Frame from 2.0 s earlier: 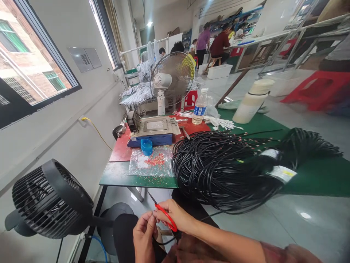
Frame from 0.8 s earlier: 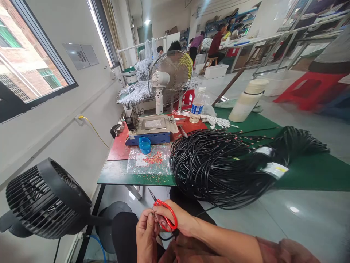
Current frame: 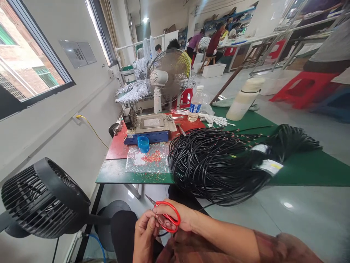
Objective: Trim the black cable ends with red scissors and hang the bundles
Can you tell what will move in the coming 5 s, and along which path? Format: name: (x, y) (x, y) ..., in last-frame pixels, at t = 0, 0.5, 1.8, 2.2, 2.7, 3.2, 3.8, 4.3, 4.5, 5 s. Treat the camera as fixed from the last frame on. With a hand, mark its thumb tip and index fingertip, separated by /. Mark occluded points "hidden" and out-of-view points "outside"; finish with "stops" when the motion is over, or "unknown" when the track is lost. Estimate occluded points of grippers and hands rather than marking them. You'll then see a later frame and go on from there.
red-handled scissors: (164, 212) (162, 209) (161, 209) (162, 211) (161, 202) (162, 203) (162, 206) (162, 205) (161, 207) (162, 201)
black cable: (164, 235) (163, 234) (161, 232) (161, 233) (162, 233) (160, 230) (160, 230) (160, 227) (164, 237) (163, 235)
left hand: (154, 216)/(158, 221) (152, 212)/(155, 212) (150, 212)/(153, 211) (150, 211)/(153, 210) (150, 212)/(151, 210) (150, 214)/(151, 216) (150, 215)/(152, 216) (152, 216)/(152, 217) (150, 212)/(153, 215) (148, 210)/(147, 207)
right hand: (153, 211)/(159, 222) (153, 202)/(157, 220) (151, 204)/(157, 220) (151, 207)/(157, 221) (150, 203)/(156, 211) (149, 208)/(153, 212) (152, 212)/(155, 214) (152, 211)/(155, 212) (149, 209)/(152, 213) (151, 201)/(153, 207)

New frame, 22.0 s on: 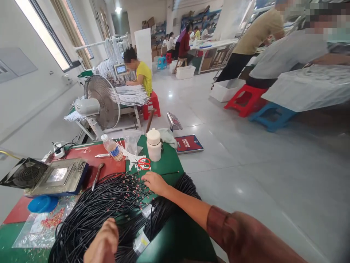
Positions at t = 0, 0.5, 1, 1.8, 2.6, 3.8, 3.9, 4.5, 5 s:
red-handled scissors: (142, 164) (144, 164) (139, 164) (147, 176) (130, 192) (125, 202) stops
right hand: (146, 181)/(142, 180) (141, 177)/(138, 175) (142, 164)/(141, 163) (147, 176)/(145, 174) (130, 191)/(130, 187) (117, 199)/(122, 206) (116, 199)/(121, 208) stops

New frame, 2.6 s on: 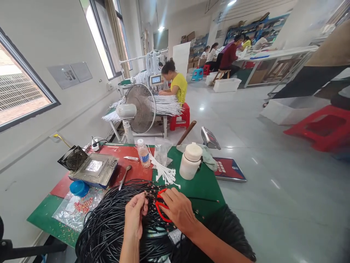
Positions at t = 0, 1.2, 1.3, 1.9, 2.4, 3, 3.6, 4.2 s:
red-handled scissors: (161, 204) (159, 214) (159, 214) (158, 214) (158, 215) (158, 215) (160, 214) (163, 216)
right hand: (160, 202)/(161, 198) (150, 208)/(152, 216) (151, 207)/(151, 218) (150, 208)/(150, 219) (150, 209)/(151, 219) (149, 211)/(153, 220) (151, 209)/(154, 219) (155, 210)/(160, 220)

